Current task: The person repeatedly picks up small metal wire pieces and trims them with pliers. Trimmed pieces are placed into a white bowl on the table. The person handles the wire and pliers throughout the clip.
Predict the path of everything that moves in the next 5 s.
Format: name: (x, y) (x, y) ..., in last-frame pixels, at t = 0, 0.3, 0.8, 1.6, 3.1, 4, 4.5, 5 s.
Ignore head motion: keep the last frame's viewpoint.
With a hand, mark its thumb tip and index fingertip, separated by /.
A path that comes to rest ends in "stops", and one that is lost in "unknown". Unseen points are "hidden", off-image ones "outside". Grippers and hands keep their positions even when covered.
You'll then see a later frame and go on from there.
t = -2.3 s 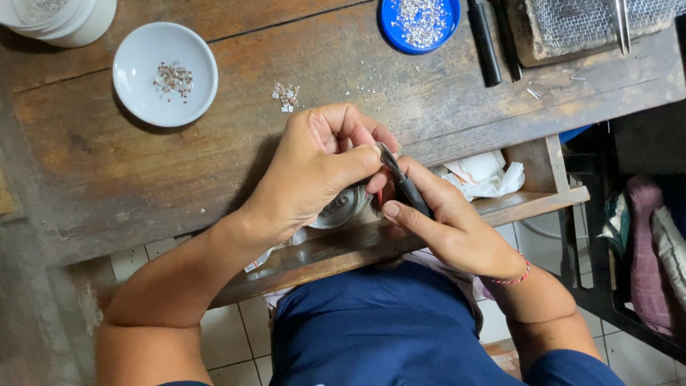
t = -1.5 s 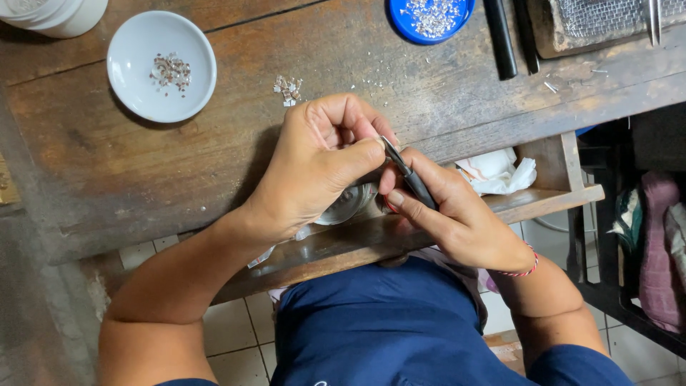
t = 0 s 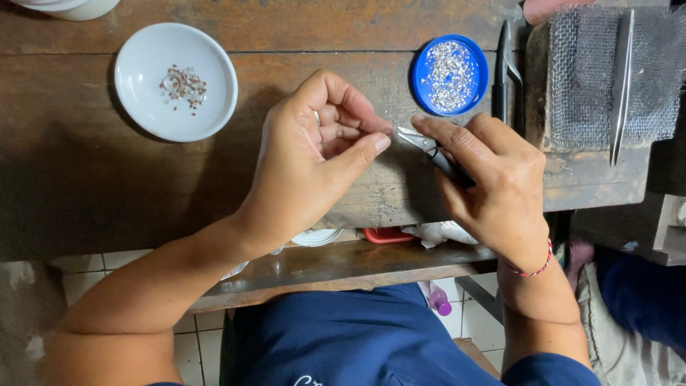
black-handled pointed pliers: (437, 155) (431, 161) (433, 169) (428, 183) (431, 187) (468, 161) (430, 176) (428, 181)
tiny silver metal piece: (390, 132) (388, 137) (400, 136) (396, 145) (396, 148) (382, 141) (396, 137) (394, 142)
left hand: (385, 139)/(367, 123) (386, 142)/(363, 128) (395, 154)/(390, 146) (393, 151)/(382, 160) (397, 158)/(386, 161) (381, 143)/(376, 155) (393, 144)/(388, 154) (395, 148)/(389, 158)
right hand: (434, 158)/(420, 121) (429, 167)/(413, 126) (419, 182)/(405, 167) (410, 203)/(393, 189) (416, 205)/(399, 192) (423, 166)/(425, 159) (413, 204)/(397, 187) (415, 207)/(395, 186)

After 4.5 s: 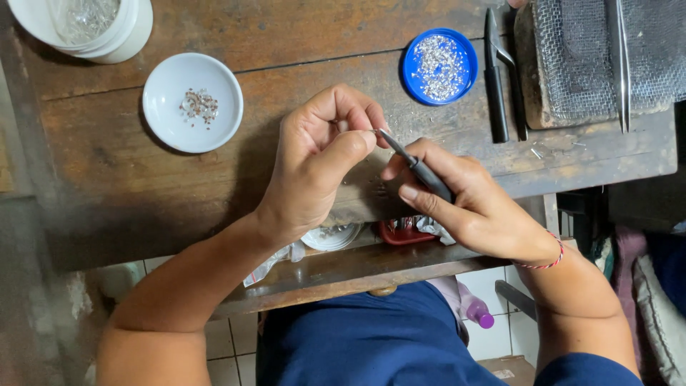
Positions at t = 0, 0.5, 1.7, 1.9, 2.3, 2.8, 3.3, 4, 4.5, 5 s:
black-handled pointed pliers: (416, 165) (414, 170) (415, 168) (415, 168) (417, 169) (417, 169) (415, 168) (452, 119) (447, 121) (421, 141)
tiny silver metal piece: (375, 131) (374, 135) (374, 134) (375, 136) (376, 138) (376, 139) (375, 137) (360, 122) (368, 121) (375, 120)
left hand: (370, 135)/(365, 144) (372, 138)/(367, 147) (371, 141)/(365, 148) (373, 141)/(365, 151) (374, 143)/(364, 155) (373, 146)/(364, 155) (373, 143)/(364, 151) (363, 128)/(348, 129) (379, 132)/(372, 115) (375, 127)/(342, 108)
right hand: (402, 192)/(387, 178) (404, 195)/(385, 178) (410, 193)/(393, 179) (409, 194)/(395, 178) (412, 193)/(399, 180) (414, 192)/(396, 173) (408, 191)/(402, 189) (468, 142)/(456, 112) (468, 145)/(448, 106) (442, 152)/(412, 118)

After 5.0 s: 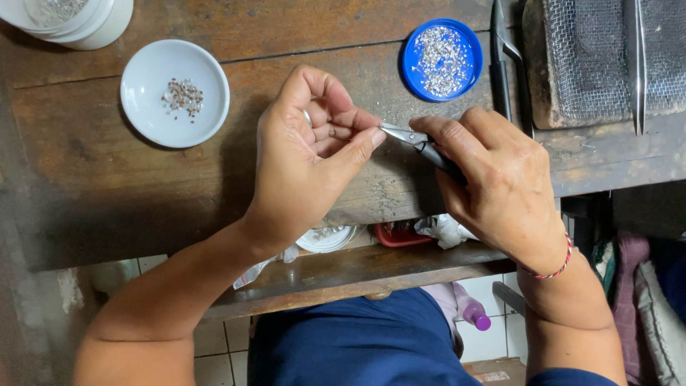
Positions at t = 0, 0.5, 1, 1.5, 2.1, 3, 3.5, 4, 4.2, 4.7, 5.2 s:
black-handled pointed pliers: (426, 147) (435, 148) (433, 150) (430, 150) (427, 163) (431, 163) (428, 165) (427, 163) (450, 132) (418, 177) (410, 174)
left hand: (380, 133)/(346, 113) (366, 120)/(371, 105) (381, 130)/(380, 133) (384, 129)/(374, 136) (388, 136)/(375, 142) (389, 140)/(377, 148) (389, 142)/(377, 150) (385, 144)/(378, 148) (367, 144)/(352, 153) (347, 111)/(327, 94) (356, 117)/(332, 99)
right hand: (447, 158)/(417, 123) (454, 172)/(423, 133) (429, 171)/(407, 154) (428, 168)/(408, 150) (418, 193)/(389, 167) (420, 192)/(399, 160) (420, 190)/(401, 179) (436, 190)/(419, 189) (462, 164)/(440, 144) (436, 161)/(408, 152) (432, 161)/(405, 151)

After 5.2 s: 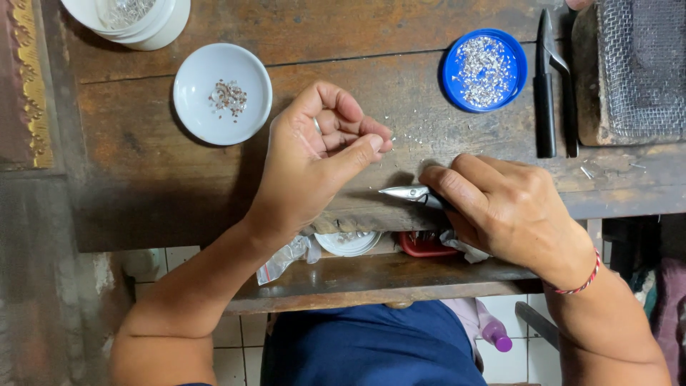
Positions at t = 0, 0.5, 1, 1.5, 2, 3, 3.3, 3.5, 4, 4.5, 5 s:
black-handled pointed pliers: (431, 197) (492, 157) (495, 147) (495, 186) (397, 288) (392, 278) (394, 277) (392, 277) (393, 276) (543, 177) (469, 171)
left hand: (380, 140)/(357, 123) (324, 161)/(392, 160) (365, 177)/(353, 210) (374, 166)/(369, 175) (372, 143)/(355, 130) (374, 146)/(373, 140) (373, 148)/(367, 142) (373, 144)/(364, 132) (379, 152)/(371, 139) (390, 159)/(381, 155) (398, 164)/(380, 142)
right hand: (454, 185)/(427, 174) (504, 164)/(491, 135) (510, 163)/(492, 125) (476, 176)/(479, 154) (390, 249)/(384, 251) (396, 234)/(378, 243) (397, 234)/(380, 243) (397, 235)/(378, 240) (398, 233)/(380, 238) (489, 198)/(505, 179) (454, 167)/(461, 151)

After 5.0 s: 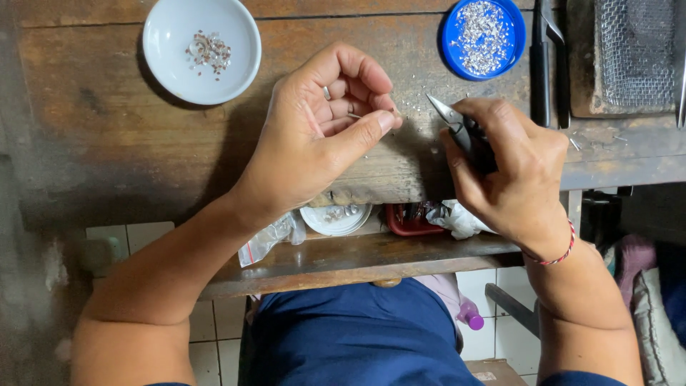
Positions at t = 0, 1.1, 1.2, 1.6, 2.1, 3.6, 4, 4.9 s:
black-handled pointed pliers: (464, 133) (433, 142) (434, 142) (435, 144) (435, 147) (455, 128) (452, 132) (447, 134)
small silver wire piece: (356, 116) (389, 123) (389, 123) (389, 123) (389, 124) hidden hidden hidden
left hand: (398, 121)/(381, 95) (389, 127)/(363, 96) (390, 126)/(364, 95) (389, 127)/(360, 95) (392, 128)/(360, 96) (376, 104)/(370, 107) (371, 108)/(340, 72) (377, 113)/(346, 80)
right hand: (449, 130)/(457, 112) (437, 152)/(418, 120) (437, 151)/(419, 120) (437, 147)/(419, 118) (435, 150)/(420, 124) (463, 141)/(446, 106) (461, 143)/(443, 110) (462, 145)/(441, 113)

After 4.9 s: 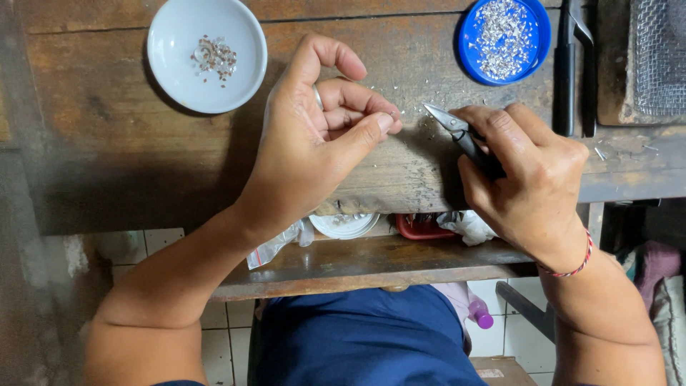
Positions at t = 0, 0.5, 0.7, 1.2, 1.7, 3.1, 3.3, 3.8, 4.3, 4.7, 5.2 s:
black-handled pointed pliers: (464, 137) (463, 138) (463, 138) (463, 139) (463, 138) (448, 151) (449, 153) (453, 152) (459, 145) (429, 204) (406, 226)
small silver wire piece: hidden (394, 116) (396, 124) hidden hidden (403, 128) (402, 129) (406, 128) hidden hidden hidden
left hand: (389, 119)/(357, 84) (387, 121)/(357, 86) (396, 130)/(361, 86) (400, 134)/(362, 89) (400, 135)/(362, 88) (403, 135)/(355, 91) (404, 133)/(354, 93) (406, 134)/(358, 91) (169, 40)/(181, 36) (237, 58)/(229, 45) (293, 100)/(331, 97)
right hand: (480, 149)/(459, 115) (480, 149)/(457, 117) (477, 151)/(457, 117) (476, 152)/(456, 117) (476, 151)/(456, 115) (456, 152)/(435, 121) (451, 149)/(435, 122) (456, 147)/(441, 124) (469, 153)/(449, 120) (420, 179)/(410, 170) (404, 198)/(390, 193)

